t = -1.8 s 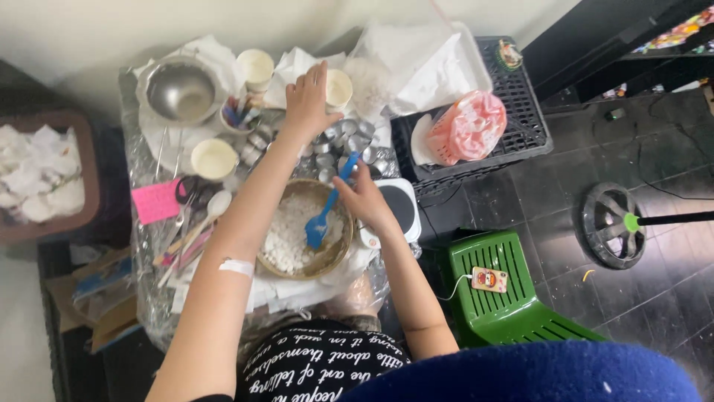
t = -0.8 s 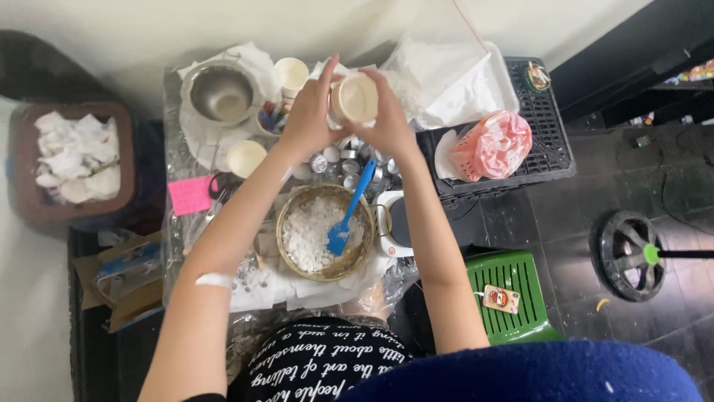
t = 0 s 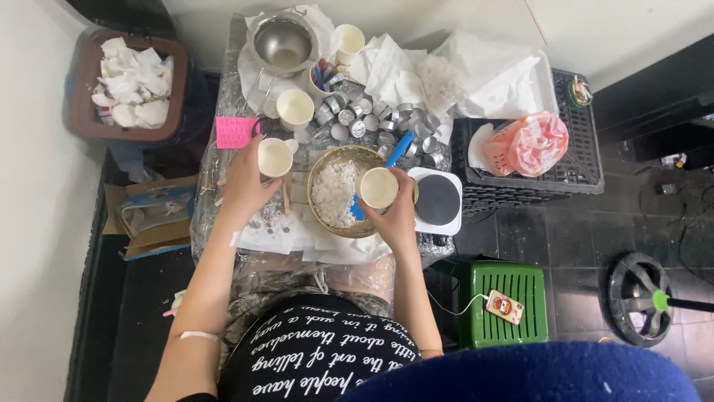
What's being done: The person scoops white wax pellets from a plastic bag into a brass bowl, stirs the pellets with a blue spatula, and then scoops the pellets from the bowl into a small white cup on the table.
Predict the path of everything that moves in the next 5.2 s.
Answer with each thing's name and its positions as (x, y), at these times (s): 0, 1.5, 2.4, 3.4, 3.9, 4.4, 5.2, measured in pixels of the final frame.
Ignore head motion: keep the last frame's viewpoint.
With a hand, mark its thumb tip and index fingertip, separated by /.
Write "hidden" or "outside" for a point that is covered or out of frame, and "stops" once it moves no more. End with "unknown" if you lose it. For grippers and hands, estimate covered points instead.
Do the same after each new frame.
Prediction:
blue spatula: (393, 160) (392, 208) (397, 215) (379, 221) (400, 214) (381, 208) (410, 212)
white paper cup: (378, 189) (307, 196) (348, 193) (317, 188) (350, 191) (320, 192) (342, 187)
left hand: (283, 178)/(260, 136) (315, 216)/(294, 177) (350, 218)/(336, 175) (327, 210)/(309, 169) (352, 213)/(343, 170) (330, 213)/(313, 175) (341, 211)/(330, 167)
right hand: (360, 202)/(393, 168) (409, 206)/(417, 208) (418, 239)/(428, 243) (400, 233)/(399, 235) (414, 246)/(422, 247) (393, 223)/(395, 225) (434, 232)/(433, 236)

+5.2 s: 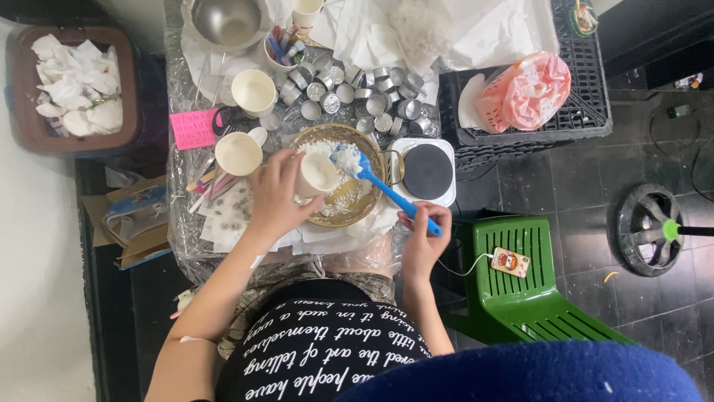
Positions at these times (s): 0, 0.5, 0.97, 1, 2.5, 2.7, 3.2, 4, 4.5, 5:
blue spatula: (390, 193) (400, 201) (355, 204) (356, 204) (339, 133) (338, 137) (377, 124) (399, 183) (357, 198) (368, 201)
white paper cup: (318, 173) (308, 173) (286, 179) (283, 180) (287, 192) (283, 193) (292, 181) (305, 172) (293, 177) (283, 171)
left hand: (321, 198)/(301, 154) (316, 194)/(291, 153) (302, 200)/(275, 162) (300, 200)/(273, 162) (304, 211)/(269, 174) (300, 212)/(266, 173) (303, 201)/(272, 166) (312, 190)/(285, 153) (308, 195)/(273, 160) (296, 190)/(262, 156)
right hand: (422, 208)/(422, 211) (428, 211)/(433, 214) (376, 210)/(380, 212) (377, 209)/(381, 211) (346, 111)/(349, 111) (341, 112)/(347, 113) (407, 84)/(407, 92) (427, 167)/(433, 170) (383, 194)/(383, 199) (408, 207)/(403, 208)

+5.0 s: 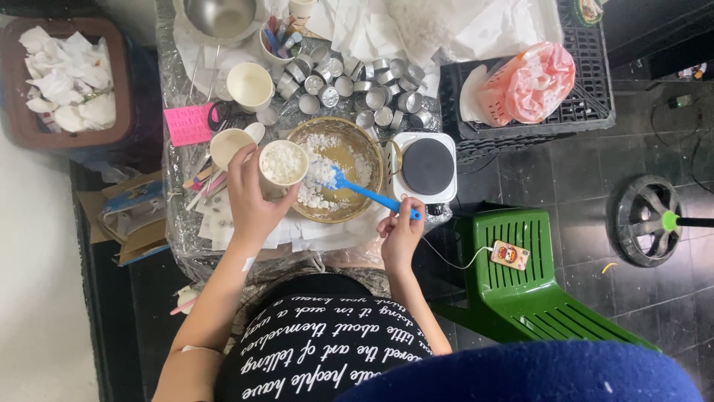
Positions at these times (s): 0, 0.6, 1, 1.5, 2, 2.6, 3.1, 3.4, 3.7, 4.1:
blue spatula: (369, 194) (385, 189) (381, 174) (352, 202) (390, 190) (400, 197) (351, 203) (352, 200) (379, 194) (384, 197)
white paper cup: (282, 165) (322, 170) (297, 173) (271, 167) (290, 168) (307, 170) (272, 167) (271, 166) (286, 163) (329, 167)
left hand: (295, 184)/(261, 149) (330, 191)/(306, 152) (310, 191)/(278, 154) (292, 185)/(252, 149) (300, 190)/(268, 152) (315, 192)/(290, 154) (289, 184)/(248, 150) (288, 184)/(248, 150) (298, 183)/(266, 148) (334, 191)/(313, 150)
right hand: (410, 201)/(404, 202) (415, 215)/(425, 213) (407, 187)/(411, 188) (379, 208)/(378, 210) (428, 206)/(425, 208) (437, 215)/(441, 216) (377, 208)/(376, 210) (384, 207)/(380, 209) (417, 211)/(411, 213) (417, 229)/(422, 227)

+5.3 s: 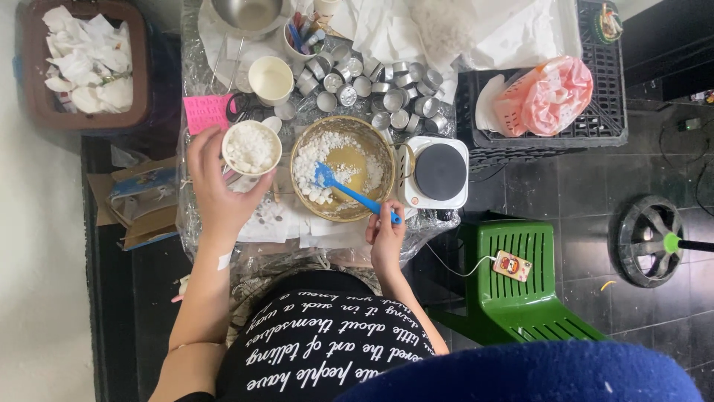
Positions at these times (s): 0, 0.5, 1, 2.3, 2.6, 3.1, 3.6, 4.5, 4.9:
blue spatula: (356, 195) (378, 193) (394, 199) (325, 119) (328, 163) (326, 137) (371, 106) (384, 195) (364, 201)
white paper cup: (250, 150) (282, 154) (333, 166) (274, 152) (267, 154) (267, 154) (270, 157) (287, 164) (288, 160)
left hand: (272, 169)/(227, 130) (295, 175)/(262, 138) (334, 191)/(320, 146) (287, 175)/(254, 136) (281, 175)/(246, 135) (280, 178)/(246, 136) (282, 179)/(249, 139) (297, 184)/(267, 149) (298, 181)/(267, 145)
right hand: (386, 204)/(382, 207) (413, 207)/(407, 206) (428, 234)/(433, 231) (344, 99)/(338, 102) (331, 137)/(333, 147) (342, 129)/(341, 127) (389, 84)/(384, 90) (417, 182)/(409, 193) (401, 201)/(388, 206)

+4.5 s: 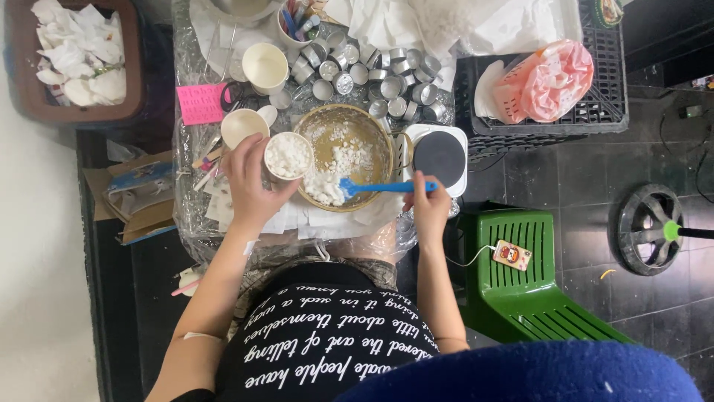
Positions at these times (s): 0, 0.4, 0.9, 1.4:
blue spatula: (386, 188) (366, 193) (391, 187) (409, 187)
white paper cup: (288, 156) (288, 153) (297, 153) (337, 162)
left hand: (298, 177)/(266, 142) (299, 174)/(266, 137) (306, 178)/(279, 138) (340, 186)/(322, 141)
right hand: (420, 174)/(411, 184) (403, 193)/(390, 199) (435, 200)/(418, 201) (449, 219)/(444, 211)

